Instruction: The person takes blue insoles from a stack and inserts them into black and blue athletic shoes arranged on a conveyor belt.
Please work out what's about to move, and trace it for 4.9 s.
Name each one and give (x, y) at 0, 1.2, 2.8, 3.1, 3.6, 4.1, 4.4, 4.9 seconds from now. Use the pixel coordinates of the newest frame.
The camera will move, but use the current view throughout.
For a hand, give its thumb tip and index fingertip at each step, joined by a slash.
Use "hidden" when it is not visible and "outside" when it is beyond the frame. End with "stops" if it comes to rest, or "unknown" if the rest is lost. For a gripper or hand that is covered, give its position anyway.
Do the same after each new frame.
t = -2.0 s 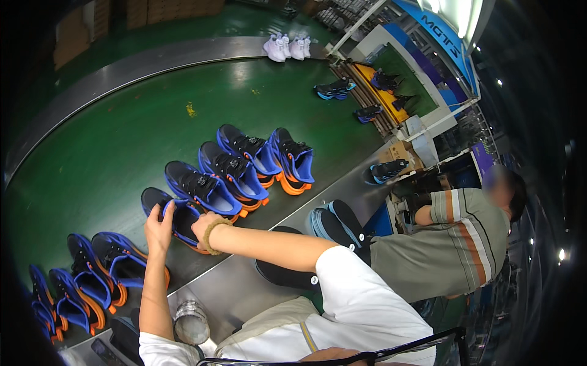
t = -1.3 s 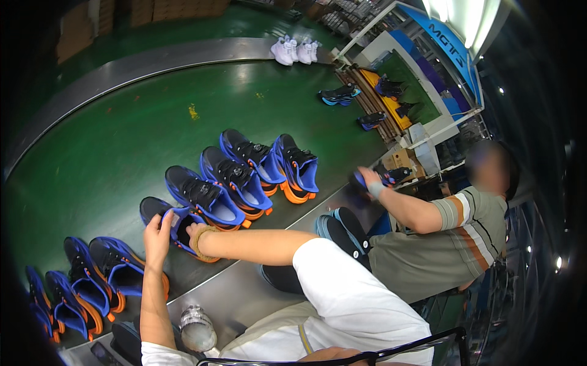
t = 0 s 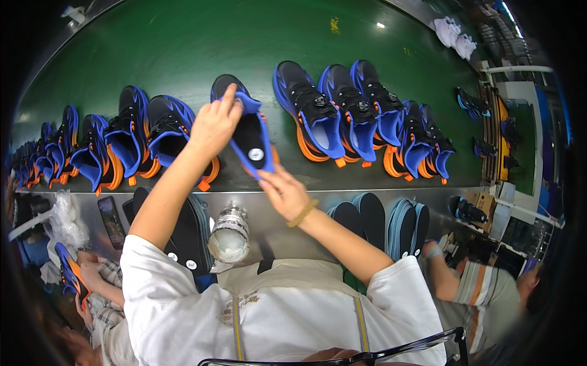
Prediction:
black and blue shoe with orange heel: (243, 126) (234, 118) stops
black and blue shoe with orange heel: (309, 112) (308, 119) (298, 126) (300, 126) (307, 129) (313, 129) (314, 136) (302, 120)
black and blue insole: (369, 220) (381, 177) (307, 137) (309, 138) (314, 136) (289, 139) stops
black and blue insole: (345, 224) (345, 224) (345, 224) (345, 224) (345, 224) (345, 224) (345, 224) (373, 227)
left hand: (231, 117)/(235, 103) (309, 85)/(301, 101) (299, 108)/(295, 118) (303, 109)/(299, 119) (316, 116)/(299, 95) (310, 131)/(297, 114) (291, 148)/(289, 131) (364, 126)/(357, 91)
right hand: (265, 186)/(265, 175) (371, 169)/(370, 168) (311, 158)/(310, 150) (309, 152)/(308, 146) (315, 160)/(315, 151) (329, 182)/(333, 173) (323, 216)/(325, 199) (370, 254)/(384, 238)

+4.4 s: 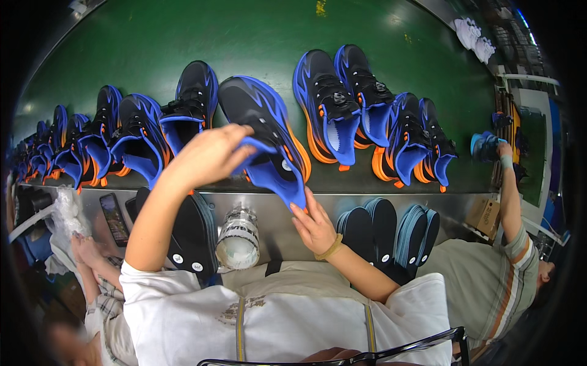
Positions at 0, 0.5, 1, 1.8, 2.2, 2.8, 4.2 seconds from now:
black and blue shoe with orange heel: (266, 137) (235, 117) stops
black and blue shoe with orange heel: (327, 108) (327, 108) (322, 135) (325, 134) (324, 131) (324, 131) (332, 125)
black and blue insole: (358, 233) (362, 237) (403, 191) (348, 152) (344, 140) (339, 138) (347, 145)
left hand: (248, 150)/(247, 130) (342, 122)/(332, 80) (342, 113)/(314, 125) (337, 118)/(319, 117) (336, 116)/(324, 123) (340, 116)/(330, 121) (344, 115)/(329, 95)
right hand: (296, 223)/(297, 205) (354, 263)/(370, 248) (393, 220)/(401, 210) (350, 174)/(353, 164) (334, 155)/(334, 154) (329, 153)/(327, 141) (337, 177)/(348, 170)

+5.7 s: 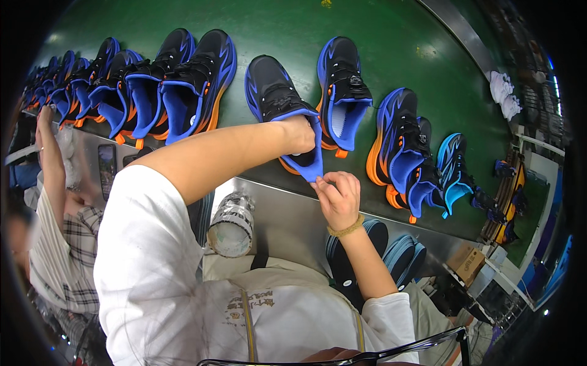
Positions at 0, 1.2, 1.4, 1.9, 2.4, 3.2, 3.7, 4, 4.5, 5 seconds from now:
black and blue shoe with orange heel: (343, 93) (353, 138) (350, 135) (350, 139) (345, 131) (349, 134) (352, 143) (342, 127) stops
black and blue insole: (376, 238) (393, 220) (359, 168) (362, 157) (354, 144) (364, 162) (365, 151) stops
black and blue insole: (343, 263) (343, 263) (343, 263) (343, 263) (343, 263) (343, 263) (343, 263) (343, 263) (367, 250) (443, 238)
left hand: (293, 146)/(292, 142) (370, 125)/(353, 123) (369, 125)/(353, 122) (369, 127)/(348, 126) (360, 125)/(346, 128) (359, 131)/(364, 117) (337, 154)/(340, 148) (322, 115)/(324, 110) (350, 95)/(341, 108) (414, 139)/(412, 117)
right hand: (316, 186)/(319, 181) (386, 210)/(383, 208) (358, 166)/(357, 165) (356, 182)/(360, 175) (344, 151)/(346, 149) (341, 189)/(353, 185) (343, 214)/(350, 202) (338, 186)/(344, 172) (358, 269)/(376, 252) (420, 262)/(439, 252)

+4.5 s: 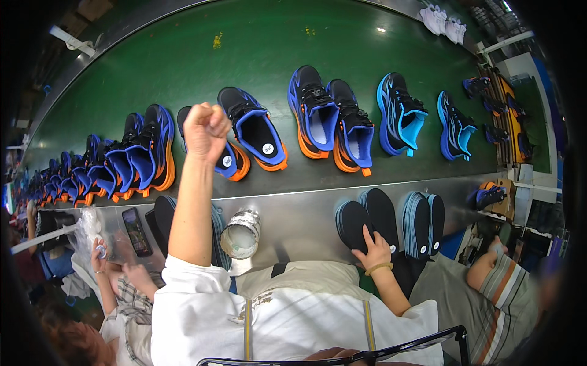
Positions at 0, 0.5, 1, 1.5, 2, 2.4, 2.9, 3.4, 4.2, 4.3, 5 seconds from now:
black and blue shoe with orange heel: (314, 112) (312, 114) (304, 132) (302, 133) (304, 133) (304, 134) (301, 131) (302, 128) (304, 132) (307, 134) (305, 130)
black and blue insole: (354, 227) (396, 171) (311, 136) (312, 140) (313, 139) hidden hidden hidden (321, 144) stops
black and blue insole: (382, 217) (382, 217) (382, 217) (382, 217) (382, 217) (382, 217) (382, 217) (382, 217) (382, 217) (382, 217) (405, 211)
left hand: (213, 103)/(210, 115) (324, 102)/(313, 85) (312, 109)/(299, 122) (311, 113)/(305, 118) (312, 115)/(301, 126) (315, 114)/(308, 123) (325, 121)/(313, 123) (329, 131)/(315, 116) (311, 135)/(303, 119) (316, 141)/(308, 128) (357, 135)/(356, 108)
right hand: (355, 250)/(364, 226) (391, 211)/(405, 190) (310, 148)/(312, 146) (323, 161)/(326, 157) (313, 155)/(317, 154) (323, 160)/(313, 148) (305, 148)/(300, 138) (304, 144)/(304, 140) (334, 188)/(336, 179) (336, 196)/(337, 186) (408, 234)/(416, 217)

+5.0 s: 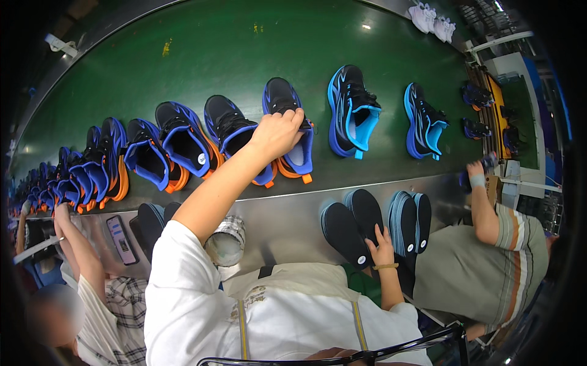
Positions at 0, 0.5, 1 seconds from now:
black and blue insole: (367, 217) (373, 213) (333, 177)
left hand: (300, 138)/(298, 109) (303, 110)/(287, 106) (310, 111)/(291, 122)
right hand: (369, 241)/(379, 223) (374, 235)/(386, 219) (336, 169)/(337, 171)

